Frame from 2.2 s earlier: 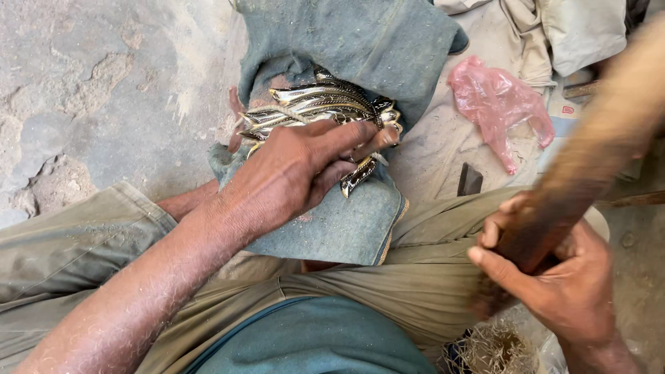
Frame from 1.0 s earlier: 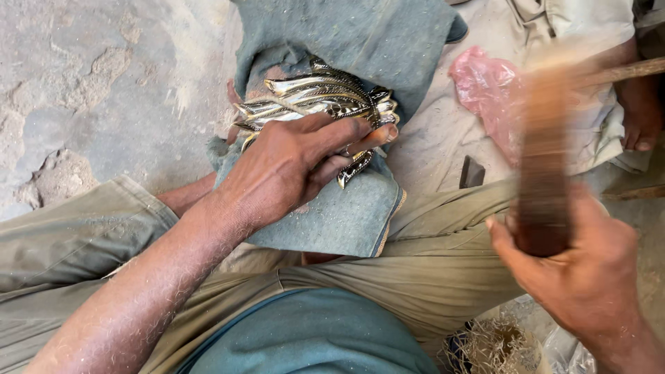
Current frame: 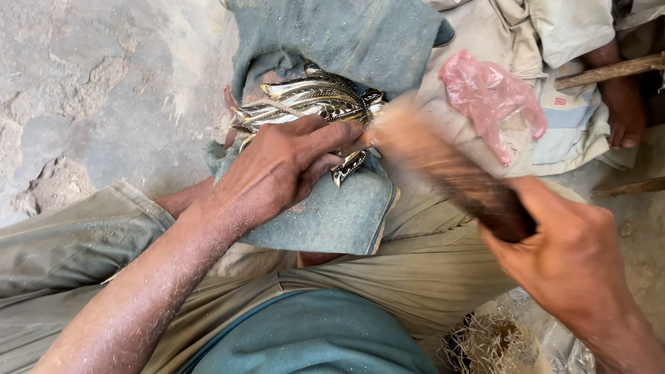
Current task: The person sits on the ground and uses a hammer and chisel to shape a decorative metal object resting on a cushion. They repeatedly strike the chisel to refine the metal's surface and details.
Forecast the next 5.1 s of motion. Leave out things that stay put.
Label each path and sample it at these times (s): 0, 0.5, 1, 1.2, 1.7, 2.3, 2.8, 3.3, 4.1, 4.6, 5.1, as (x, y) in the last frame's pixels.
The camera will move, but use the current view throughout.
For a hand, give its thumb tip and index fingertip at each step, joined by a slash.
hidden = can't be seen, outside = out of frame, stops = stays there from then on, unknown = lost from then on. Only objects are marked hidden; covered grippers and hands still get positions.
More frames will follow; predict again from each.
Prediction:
wooden mallet stick: (455, 171) (458, 164) (480, 160) (520, 150) (455, 172) (509, 166) (455, 181) (541, 160) (531, 145) (489, 152) (479, 164)
small metal chisel: (357, 143) (356, 143) (365, 142) (360, 141) (358, 147) (361, 147) (355, 150) (361, 148) (351, 128) (351, 126) (365, 134)
left hand: (338, 162)/(359, 130) (337, 164)/(363, 130) (337, 162)/(358, 130) (341, 164)/(360, 130) (338, 163)/(361, 139) (340, 165)/(367, 129) (340, 168)/(370, 133) (340, 168)/(373, 133) (331, 156)/(359, 111) (334, 151)/(349, 114) (337, 159)/(364, 119)
right hand: (474, 218)/(500, 195) (474, 216)/(496, 199) (471, 218)/(495, 196) (468, 211)/(495, 189) (463, 215)/(491, 191) (472, 218)/(498, 194) (473, 221)/(498, 198) (476, 217)/(502, 195) (481, 217)/(508, 200) (482, 220)/(515, 187) (481, 214)/(506, 200)

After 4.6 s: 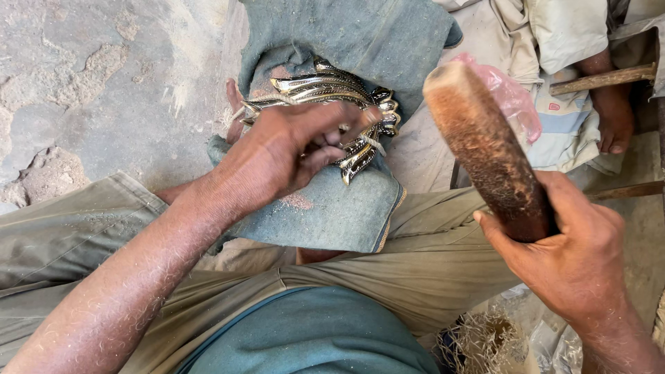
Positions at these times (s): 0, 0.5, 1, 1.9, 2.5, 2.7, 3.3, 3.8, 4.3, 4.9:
wooden mallet stick: (492, 156) (481, 167) (462, 174) (538, 162) (526, 176) (615, 209) (489, 171) (558, 156) (552, 141) (495, 104)
small metal chisel: (359, 127) (373, 135) (363, 143) (368, 145) (367, 121) (363, 120) (367, 139) (374, 138) (307, 106) (302, 88)
left hand: (341, 151)/(358, 114) (343, 159)/(373, 121) (345, 162)/(373, 125) (343, 165)/(374, 127) (351, 155)/(362, 122) (348, 156)/(353, 121) (348, 159)/(376, 125) (353, 159)/(377, 127) (301, 149)/(310, 99) (294, 127)/(308, 76)
right hand: (483, 222)/(517, 190) (481, 217)/(505, 203) (478, 226)/(503, 210) (480, 217)/(504, 201) (472, 242)/(488, 214) (517, 243)/(562, 194) (499, 223)/(524, 171) (500, 219)/(533, 163) (485, 215)/(503, 148) (455, 182)/(465, 116)

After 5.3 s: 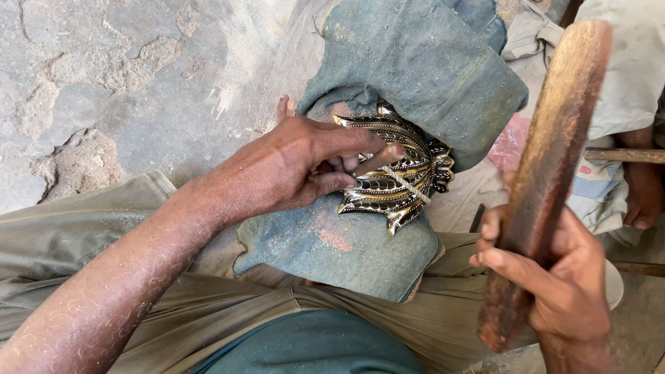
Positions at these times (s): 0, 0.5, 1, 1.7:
wooden mallet stick: (547, 182) (466, 216) (499, 227) (566, 221)
small metal chisel: (377, 161) (380, 172) (376, 178) (384, 175)
right hand: (493, 252)/(512, 194) (450, 277)/(479, 246) (454, 268)/(483, 249) (454, 265)/(479, 250)

